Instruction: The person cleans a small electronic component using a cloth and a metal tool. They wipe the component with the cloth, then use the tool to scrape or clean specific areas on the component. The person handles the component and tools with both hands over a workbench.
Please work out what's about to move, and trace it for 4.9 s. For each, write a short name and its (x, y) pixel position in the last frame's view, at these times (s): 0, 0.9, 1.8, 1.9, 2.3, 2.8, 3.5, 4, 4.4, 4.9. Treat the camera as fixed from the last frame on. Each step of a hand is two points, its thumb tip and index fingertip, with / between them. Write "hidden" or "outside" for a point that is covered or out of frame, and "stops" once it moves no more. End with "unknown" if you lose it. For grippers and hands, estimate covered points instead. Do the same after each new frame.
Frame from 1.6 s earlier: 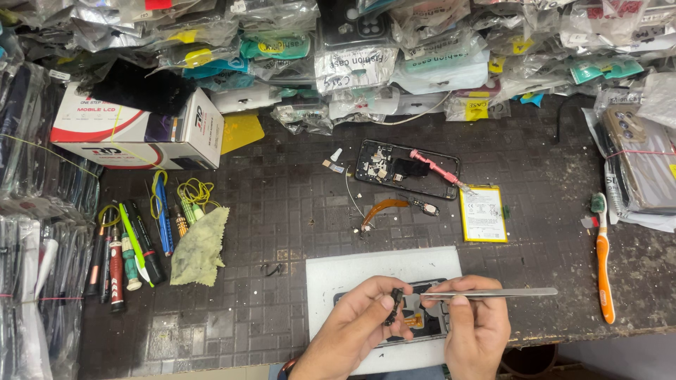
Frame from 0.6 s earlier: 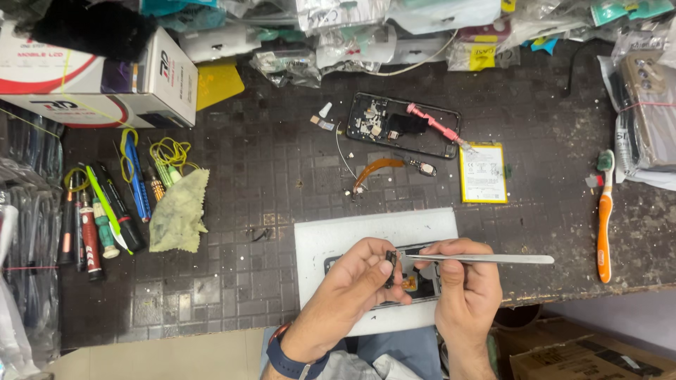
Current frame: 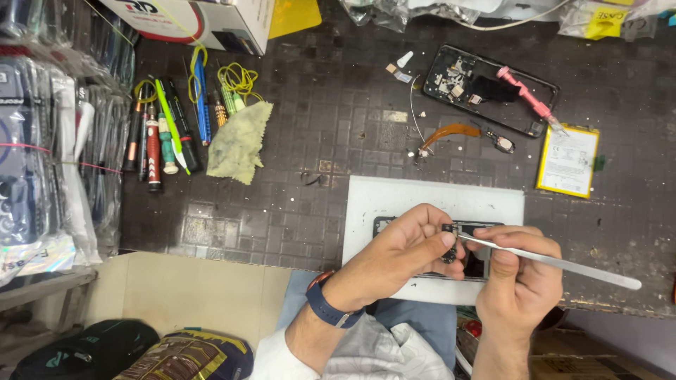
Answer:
long metal tweezers: (549, 261) (536, 260) (548, 283) (548, 282) (543, 288) (541, 291) (469, 324) (589, 302) (560, 293) (552, 285)
left hand: (447, 236)/(453, 236) (443, 238)/(446, 240) (441, 233)/(443, 246) (441, 233)/(443, 246) (443, 235)/(452, 233) (444, 237)/(456, 235) (444, 240)/(449, 239) (444, 238)/(461, 234) stops
right hand: (499, 248)/(501, 244) (496, 250)/(496, 251) (486, 258)/(480, 251) (486, 254)/(481, 249) (477, 250)/(477, 249) (468, 250)/(472, 249) (444, 261)/(454, 265) (511, 266)/(511, 258) (486, 263)/(487, 253) (476, 250)/(479, 248)

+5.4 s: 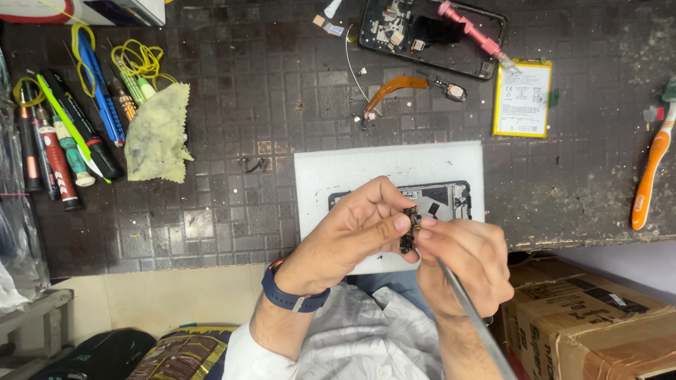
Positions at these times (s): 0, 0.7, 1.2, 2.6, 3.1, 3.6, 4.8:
long metal tweezers: (467, 305) (445, 308) (492, 299) (498, 244) (493, 281) (456, 291) (449, 282)
right hand: (415, 227)/(426, 232) (425, 228)/(426, 239) (422, 240)/(435, 236) (431, 238)/(430, 229) (425, 242)/(433, 234) (417, 236)/(430, 239) (409, 230)/(424, 227)

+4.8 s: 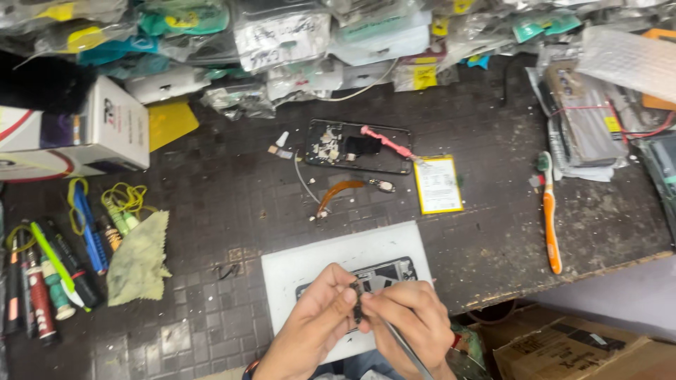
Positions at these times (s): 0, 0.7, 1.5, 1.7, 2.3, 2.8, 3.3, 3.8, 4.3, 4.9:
small black circuit board: (357, 302) (361, 301) (354, 298) (351, 296) stops
long metal tweezers: (401, 342) (410, 335) (432, 322) (427, 299) (394, 361) (427, 314) (428, 311) (424, 305) (427, 301) (418, 319)
left hand: (349, 288)/(356, 289) (350, 289)/(358, 289) (344, 286)/(357, 280) (343, 285)/(357, 281) (343, 284)/(354, 282) (336, 282)/(351, 276) stops
right hand: (362, 301)/(370, 295) (361, 299)/(373, 290) (381, 298)/(376, 287) (378, 290)/(380, 286) (359, 302)/(365, 308) (375, 300)/(383, 289) (373, 295)/(380, 288) (370, 294)/(376, 287) (374, 293)/(380, 285) (363, 289)/(368, 289)

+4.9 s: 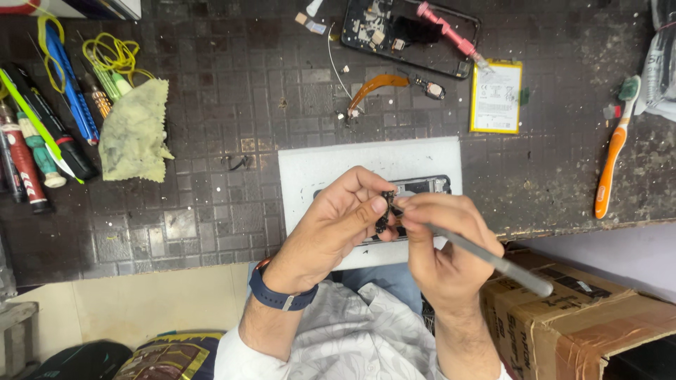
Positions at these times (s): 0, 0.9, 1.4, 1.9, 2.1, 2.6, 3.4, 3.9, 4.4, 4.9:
long metal tweezers: (473, 249) (441, 300) (584, 240) (552, 204) (552, 204) (548, 207) (570, 223) (551, 212) (561, 211) (575, 229)
left hand: (378, 199)/(391, 194) (385, 212)/(392, 210) (378, 206)/(387, 203) (378, 204)/(389, 202) (379, 203)/(390, 201) (374, 202)/(386, 198) (373, 193)/(381, 192) (378, 204)/(389, 198) (382, 206)/(392, 192) (383, 204)/(396, 188)
right hand: (407, 206)/(416, 208) (428, 222)/(448, 240) (537, 207)/(535, 198) (510, 186)/(503, 187) (510, 186)/(502, 187) (505, 184)/(500, 188) (527, 200)/(525, 194) (513, 183)/(520, 186) (528, 187)/(531, 188) (533, 216)/(524, 211)

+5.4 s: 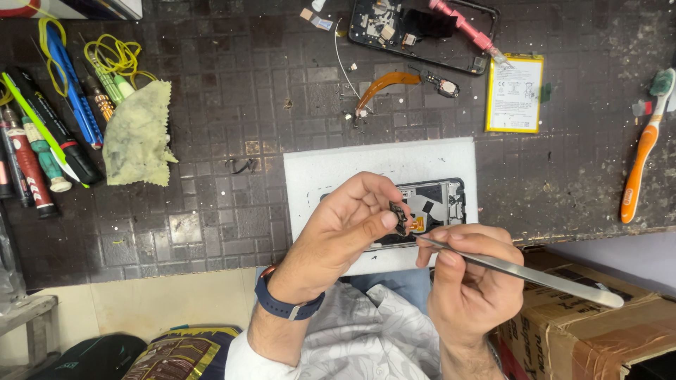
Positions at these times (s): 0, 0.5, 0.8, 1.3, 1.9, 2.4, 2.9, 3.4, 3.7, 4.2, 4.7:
long metal tweezers: (520, 271) (516, 273) (507, 280) (499, 287) (527, 276) (517, 282) (508, 284) (498, 285) (498, 298) (513, 286) (517, 283)
right hand: (447, 248)/(462, 237) (448, 252)/(458, 241) (440, 255)/(452, 242) (428, 246)/(441, 239) (447, 249)/(460, 241) (440, 249)/(455, 240) (432, 248)/(441, 239) (418, 244)/(433, 240) (417, 246)/(434, 241) (433, 250)/(446, 241) (439, 250)/(454, 241)

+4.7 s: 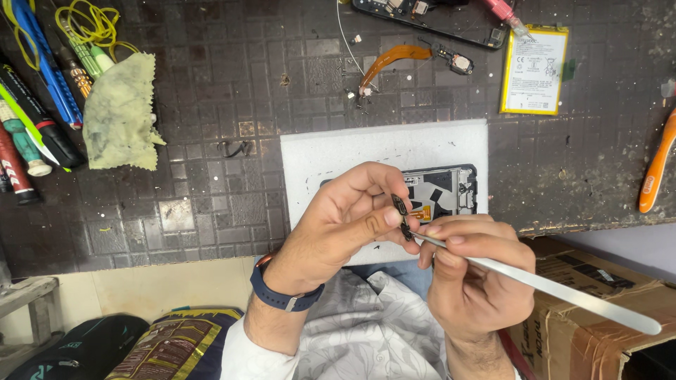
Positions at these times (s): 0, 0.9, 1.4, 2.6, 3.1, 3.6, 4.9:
long metal tweezers: (533, 281) (510, 290) (529, 284) (527, 293) stops
left hand: (393, 211)/(405, 193) (393, 211)/(405, 191) (395, 210)/(405, 192) (396, 209)/(406, 187) (395, 208)/(410, 177) (394, 209)/(401, 186) (394, 215)/(403, 192)
right hand: (448, 244)/(465, 234) (422, 232)/(438, 227) (438, 238)/(457, 231) (438, 240)/(455, 233) (437, 242)/(454, 233) (439, 242)/(457, 234) (436, 249)/(454, 238)

